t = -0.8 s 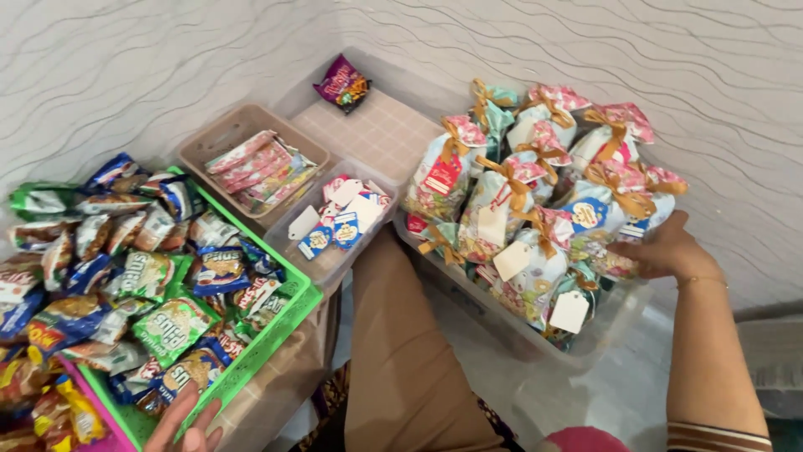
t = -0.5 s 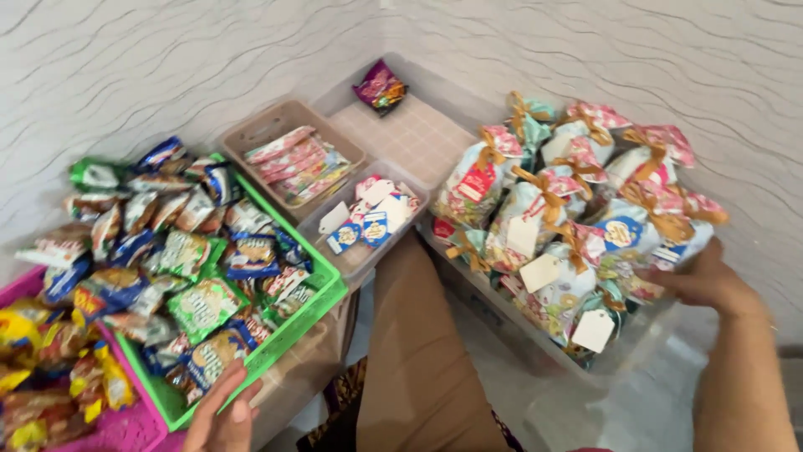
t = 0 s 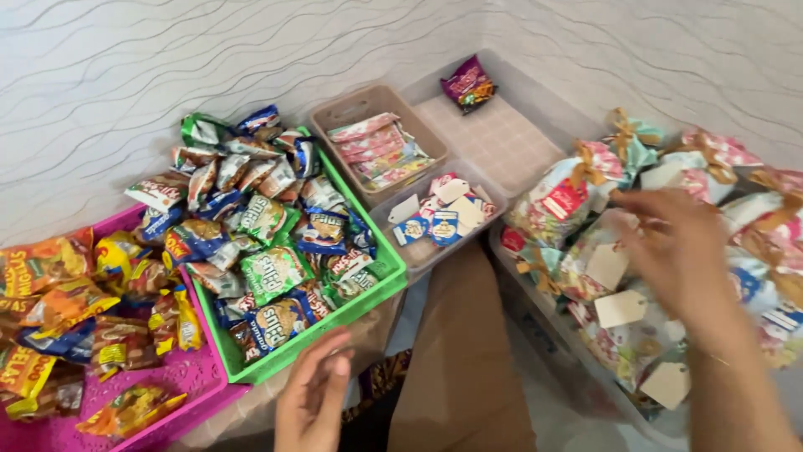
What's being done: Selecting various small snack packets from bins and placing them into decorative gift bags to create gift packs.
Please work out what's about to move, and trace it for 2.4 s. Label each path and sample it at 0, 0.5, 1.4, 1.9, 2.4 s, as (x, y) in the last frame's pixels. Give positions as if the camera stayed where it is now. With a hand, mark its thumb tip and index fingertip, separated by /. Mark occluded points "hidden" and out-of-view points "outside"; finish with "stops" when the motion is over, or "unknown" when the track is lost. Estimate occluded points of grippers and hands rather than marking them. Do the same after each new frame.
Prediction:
flat pastel printed gift bag: (379, 152) (379, 152) (367, 136) (364, 128) (364, 119)
left hand: (347, 369)/(350, 340) (331, 358)/(335, 336) (313, 361)/(314, 339) (330, 367)/(332, 344) (353, 371)/(354, 344)
right hand: (617, 224)/(622, 202) (391, 165)/(370, 162) (361, 108)/(365, 107) (364, 89)/(364, 86) (370, 75)/(369, 69)

